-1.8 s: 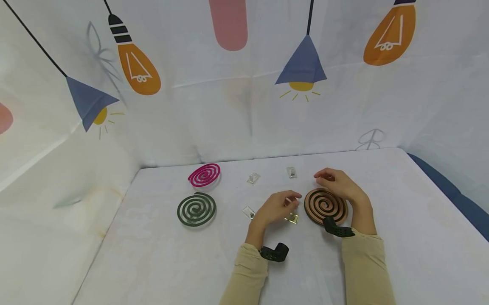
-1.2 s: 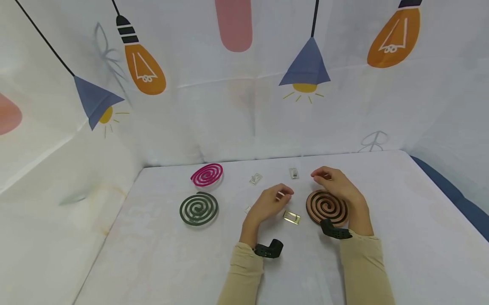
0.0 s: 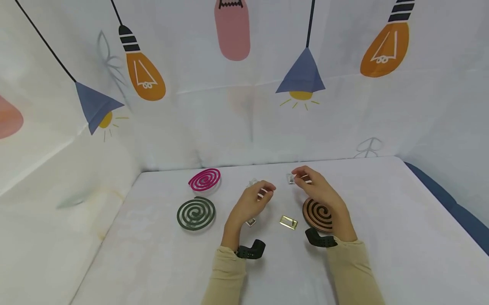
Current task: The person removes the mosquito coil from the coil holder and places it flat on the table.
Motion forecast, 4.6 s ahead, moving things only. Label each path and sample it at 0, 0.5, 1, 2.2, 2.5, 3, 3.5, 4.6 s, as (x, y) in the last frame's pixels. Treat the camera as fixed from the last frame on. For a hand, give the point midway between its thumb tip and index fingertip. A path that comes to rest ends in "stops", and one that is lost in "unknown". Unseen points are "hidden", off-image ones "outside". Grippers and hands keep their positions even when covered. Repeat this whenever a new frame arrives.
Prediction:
left hand: (275, 193) (252, 190) (229, 193) (191, 194) (187, 197) (182, 200) (179, 202) (182, 208)
right hand: (295, 178) (276, 181) (265, 185) (246, 194) (241, 198) (233, 202) (220, 205) (208, 212)

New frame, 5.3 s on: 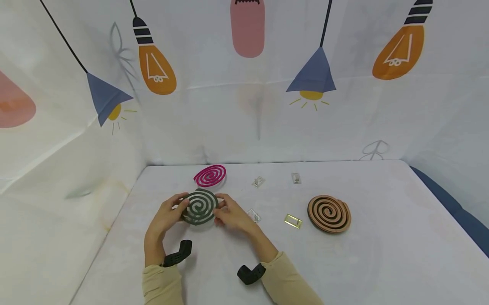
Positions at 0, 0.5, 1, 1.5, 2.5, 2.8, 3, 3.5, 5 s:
green mosquito coil: (199, 207) (205, 206) (212, 205) (220, 203) (230, 200) (235, 200) (238, 200) (246, 200) (270, 199)
left hand: (187, 198) (190, 198) (197, 198) (205, 196) (217, 195) (222, 195) (225, 195) (232, 196) (256, 198)
right hand: (213, 205) (218, 202) (226, 201) (233, 200) (244, 198) (250, 197) (253, 197) (259, 196) (284, 192)

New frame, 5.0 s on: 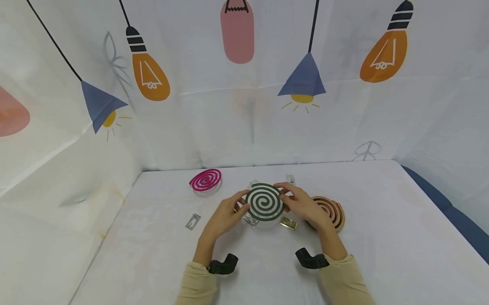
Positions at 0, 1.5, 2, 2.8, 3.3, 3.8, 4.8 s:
green mosquito coil: (264, 202) (290, 204) (297, 205) (305, 206) (309, 206) (314, 208) (321, 210)
left hand: (250, 201) (276, 206) (283, 208) (291, 208) (296, 209) (299, 209) (307, 210)
right hand: (278, 194) (305, 193) (312, 194) (320, 195) (324, 195) (327, 196) (335, 200)

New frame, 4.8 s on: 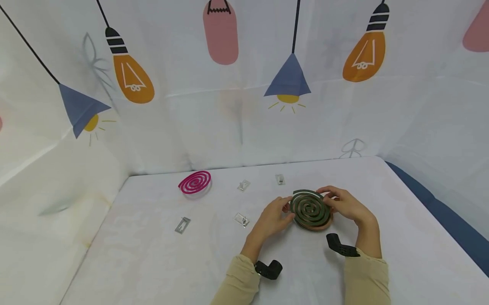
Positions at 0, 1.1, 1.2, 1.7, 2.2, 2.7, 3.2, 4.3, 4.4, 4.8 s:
left hand: (296, 208) (300, 210) (300, 210) (300, 211) (300, 211) (299, 211) (296, 209) (273, 192) (271, 192) (258, 186)
right hand: (323, 197) (326, 200) (326, 200) (327, 201) (326, 201) (326, 201) (327, 196) (317, 185) (316, 185) (309, 184)

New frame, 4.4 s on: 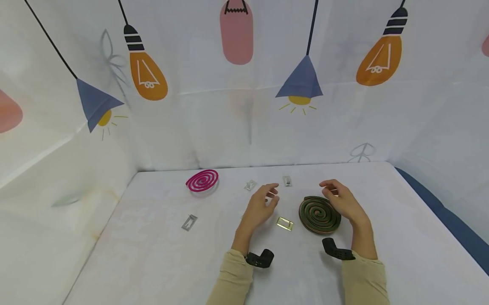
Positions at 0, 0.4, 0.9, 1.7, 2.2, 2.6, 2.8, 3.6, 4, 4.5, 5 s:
pink mosquito coil: (202, 180) (202, 180) (202, 180) (202, 180) (202, 180) (202, 180) (202, 181) (202, 181) (203, 180) (203, 178) (211, 178)
left hand: (279, 193) (266, 187) (239, 184) (205, 188) (193, 190) (192, 191) (192, 190) (198, 189) (198, 189) (199, 187) (206, 186)
right hand: (325, 188) (318, 187) (297, 187) (254, 192) (235, 180) (224, 179) (223, 178) (214, 180) (215, 180) (216, 178) (225, 175)

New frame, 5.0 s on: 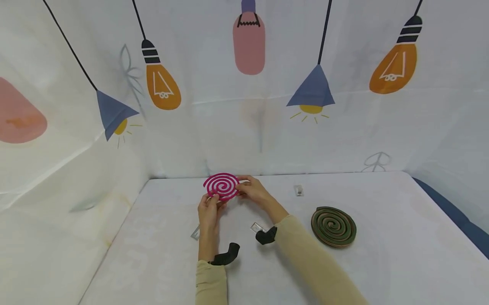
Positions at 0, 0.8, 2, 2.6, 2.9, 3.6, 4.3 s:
pink mosquito coil: (222, 186) (235, 185) (253, 186) (261, 189) (265, 192) (275, 196) (286, 198)
left hand: (216, 194) (228, 192) (241, 189) (249, 191) (252, 194) (263, 197) (275, 201)
right hand: (236, 184) (250, 182) (270, 182) (278, 185) (282, 189) (293, 195) (304, 198)

